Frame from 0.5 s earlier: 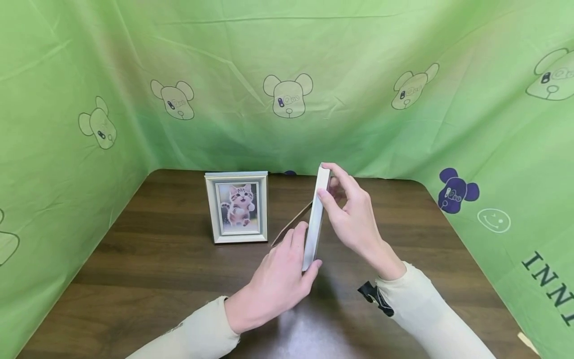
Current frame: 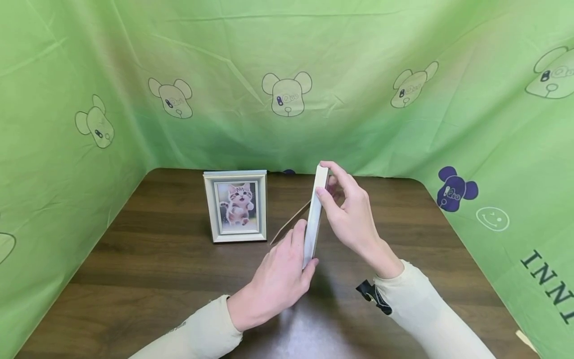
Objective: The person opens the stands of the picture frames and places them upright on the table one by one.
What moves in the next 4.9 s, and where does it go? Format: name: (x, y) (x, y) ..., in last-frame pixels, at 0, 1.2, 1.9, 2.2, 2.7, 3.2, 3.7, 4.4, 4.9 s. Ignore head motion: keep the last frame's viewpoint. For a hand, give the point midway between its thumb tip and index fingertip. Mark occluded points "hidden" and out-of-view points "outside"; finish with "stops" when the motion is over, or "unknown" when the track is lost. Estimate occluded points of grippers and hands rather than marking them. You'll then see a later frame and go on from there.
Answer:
white picture frame with plant print: (316, 214) (315, 210) (314, 207) (312, 206) (312, 205) (312, 204) stops
left hand: (327, 241) (320, 242) (316, 240) (313, 239) (312, 237) (312, 235) (311, 233) (307, 230) (304, 229)
right hand: (334, 177) (330, 177) (326, 178) (324, 179) (323, 179) (324, 179) (328, 181) (343, 181) (352, 182)

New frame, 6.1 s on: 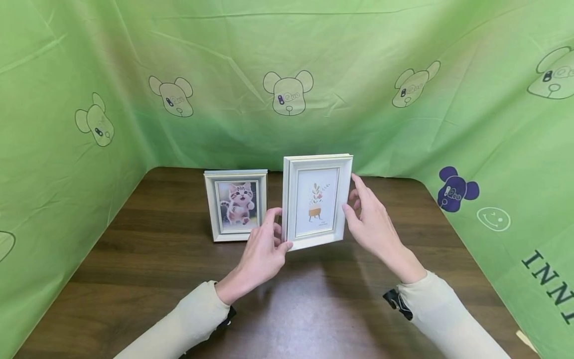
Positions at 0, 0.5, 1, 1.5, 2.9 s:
right hand: (364, 189) (366, 192) (368, 199) (371, 201) (370, 204)

